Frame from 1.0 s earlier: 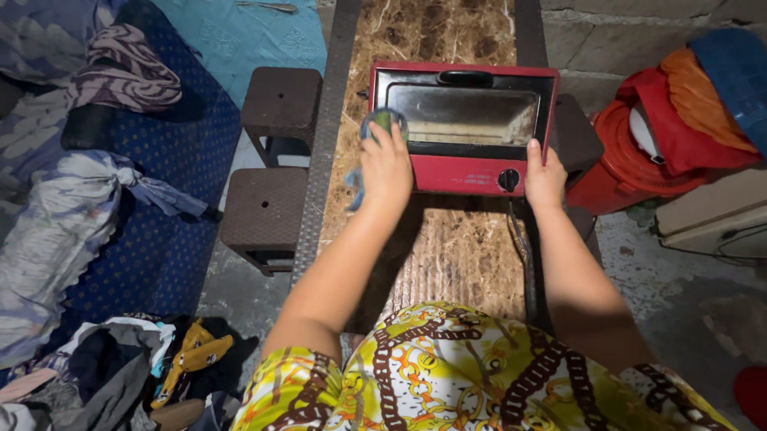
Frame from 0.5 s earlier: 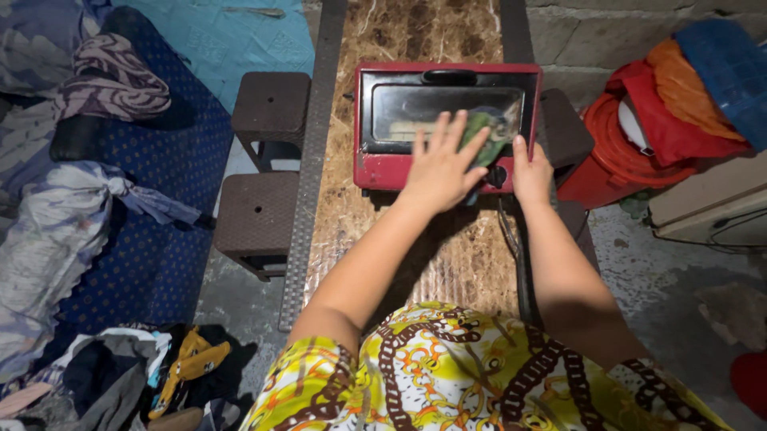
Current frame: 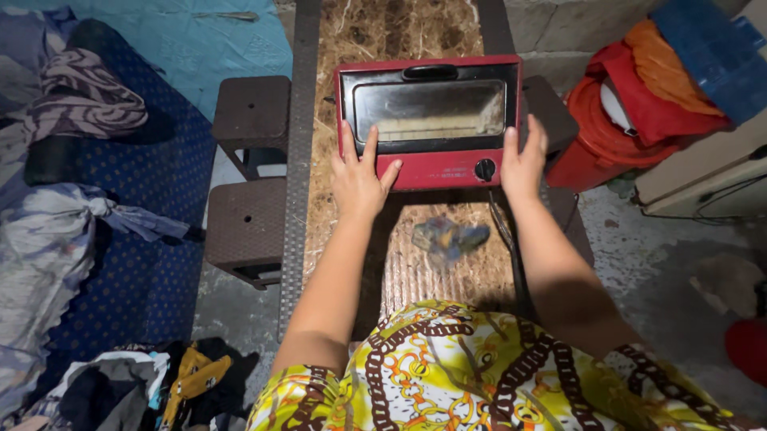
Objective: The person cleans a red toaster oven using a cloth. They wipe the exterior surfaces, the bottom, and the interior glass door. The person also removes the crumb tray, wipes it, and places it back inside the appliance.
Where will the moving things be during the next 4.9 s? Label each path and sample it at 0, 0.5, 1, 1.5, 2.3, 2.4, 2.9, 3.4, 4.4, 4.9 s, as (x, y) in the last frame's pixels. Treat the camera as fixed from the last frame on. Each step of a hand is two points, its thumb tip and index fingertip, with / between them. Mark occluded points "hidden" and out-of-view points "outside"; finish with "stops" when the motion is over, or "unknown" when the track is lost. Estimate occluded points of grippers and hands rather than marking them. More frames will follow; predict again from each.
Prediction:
red toaster oven: (429, 123) (431, 125) (434, 158) (437, 172) (441, 178) (442, 177) (447, 175) (453, 177) (444, 179) (451, 177)
grey-blue cleaning cloth: (448, 238) (442, 242) (557, 167) (566, 146) (524, 159) (507, 155) (383, 199) (359, 130) (504, 154) (393, 198)
left hand: (397, 165)/(373, 128) (400, 171)/(375, 133) (402, 221)/(376, 188) (404, 245)/(376, 214) (384, 249)/(346, 219) (372, 240)/(327, 212) (344, 184)/(342, 172) stops
right hand: (512, 130)/(532, 112) (457, 258)/(442, 237) (584, 165)/(593, 139) (544, 174)/(551, 152) (522, 172)/(534, 143) (497, 168)/(501, 153) (395, 221)/(373, 186) (369, 136)/(360, 118) (502, 160)/(505, 145) (396, 207)/(387, 185)

